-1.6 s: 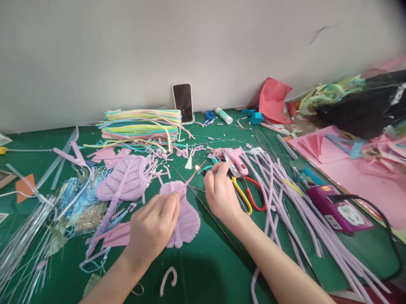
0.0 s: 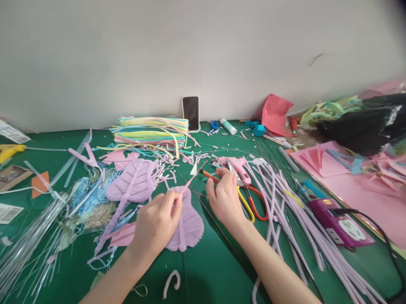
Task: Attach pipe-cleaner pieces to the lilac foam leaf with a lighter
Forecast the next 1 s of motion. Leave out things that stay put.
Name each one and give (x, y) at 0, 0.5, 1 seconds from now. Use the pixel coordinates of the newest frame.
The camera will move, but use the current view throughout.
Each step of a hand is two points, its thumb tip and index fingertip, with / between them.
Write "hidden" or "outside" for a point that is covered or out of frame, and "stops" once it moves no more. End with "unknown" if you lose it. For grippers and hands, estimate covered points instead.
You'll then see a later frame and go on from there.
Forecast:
orange lighter: (209, 176) (204, 185) (204, 185)
pink pipe cleaner: (181, 192) (179, 248) (207, 246)
left hand: (179, 198)/(177, 204) (180, 207)/(182, 217) (188, 253)/(196, 253)
right hand: (211, 179)/(213, 172) (194, 223)/(169, 212) (202, 225)/(191, 225)

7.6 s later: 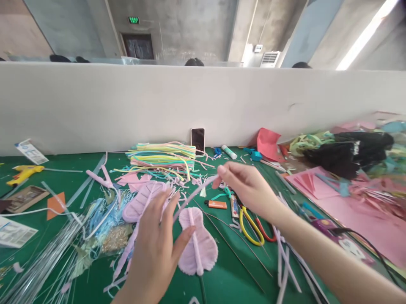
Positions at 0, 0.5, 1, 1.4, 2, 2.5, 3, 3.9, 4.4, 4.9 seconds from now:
long lilac pipe cleaner: (195, 193) (188, 193) (183, 191) (183, 192) (188, 194) (193, 201) (199, 201) (200, 201) (200, 200) (207, 205)
patterned lighter: (235, 207) (235, 207) (235, 207) (231, 201) (228, 196) (229, 203) (227, 200) (224, 202) (223, 199) (229, 203)
left hand: (185, 225)/(179, 202) (178, 203)/(175, 213) (174, 201)/(172, 206) (174, 203)/(171, 205) (176, 206)/(175, 207) (182, 211)/(180, 212) (185, 213)/(185, 217) (185, 214)/(183, 217) (184, 213)/(182, 215) (186, 220)/(190, 216)
right hand: (218, 164)/(215, 184) (245, 179)/(242, 196) (236, 196)/(240, 207) (232, 203)/(238, 206) (225, 196)/(226, 202) (231, 190)/(234, 213) (229, 189)/(232, 210) (227, 201)/(229, 208) (225, 195)/(227, 205) (229, 201)/(230, 208)

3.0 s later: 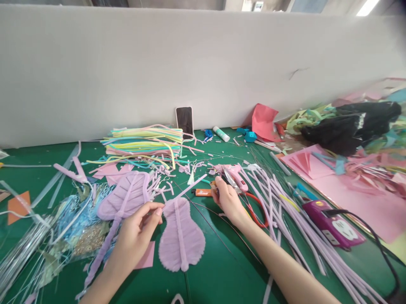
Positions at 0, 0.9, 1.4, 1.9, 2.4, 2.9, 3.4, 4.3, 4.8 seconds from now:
long lilac pipe cleaner: (181, 194) (183, 193) (182, 193) (191, 198) (175, 194) (175, 190) (181, 186) (167, 203) (163, 203)
patterned lighter: (215, 188) (212, 190) (212, 187) (218, 190) (220, 175) (215, 172) stops
short teal pipe cleaner: (207, 182) (207, 182) (207, 182) (207, 182) (207, 182) (218, 185) stops
left hand: (163, 210)/(165, 213) (163, 211)/(164, 212) (162, 211)/(162, 211) (163, 218)/(167, 214) (156, 213)/(160, 207) stops
right hand: (216, 177)/(219, 201) (213, 191)/(215, 199) (211, 185)/(214, 195) (216, 191)/(217, 198) (221, 178)/(220, 171) (226, 177)/(224, 182) (249, 181)/(227, 215) (213, 189)/(217, 206) (214, 194)/(217, 207)

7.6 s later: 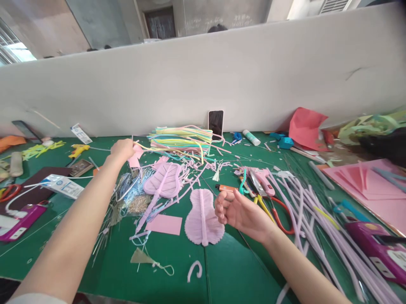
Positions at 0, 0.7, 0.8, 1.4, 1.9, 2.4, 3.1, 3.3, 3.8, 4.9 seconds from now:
small pink paper piece: (135, 155) (158, 168) (163, 171) (213, 200) (213, 198) (213, 198) (212, 203) (214, 204) (214, 205) (214, 211)
right hand: (232, 188)/(222, 202) (230, 189)/(222, 199) (229, 190)/(222, 200) (217, 196)/(212, 193) (215, 198)/(215, 198) (217, 199)/(214, 198) (214, 205)/(212, 202) (215, 201)/(213, 199) (214, 204)/(214, 202) (216, 212)/(215, 200)

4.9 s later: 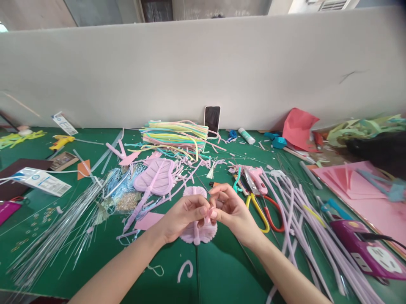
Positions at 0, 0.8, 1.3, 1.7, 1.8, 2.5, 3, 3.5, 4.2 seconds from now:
orange lighter: (218, 186) (218, 186) (218, 193) (219, 192) (220, 187) (210, 195) (212, 197) (218, 198) (245, 187)
short teal pipe cleaner: (237, 179) (237, 179) (231, 189) (230, 194) (229, 194) hidden hidden hidden (218, 193)
small pink paper piece: (209, 213) (218, 192) (220, 185) (220, 185) (220, 185) (219, 187) (220, 189) (224, 192) hidden
left hand: (212, 207)/(206, 217) (190, 183)/(193, 189) (196, 187)/(196, 189) (195, 186)/(197, 190) (197, 188)/(198, 190) (209, 200)/(209, 200) (207, 203)/(211, 200) (213, 202)/(216, 200) (202, 193)/(201, 194)
right hand: (210, 212)/(209, 199) (217, 191)/(218, 193) (221, 184)/(220, 186) (216, 192)/(216, 195) (216, 190)/(216, 192) (219, 185)/(214, 190) (219, 187)/(214, 190) (223, 187)/(204, 193) (244, 181)/(240, 196)

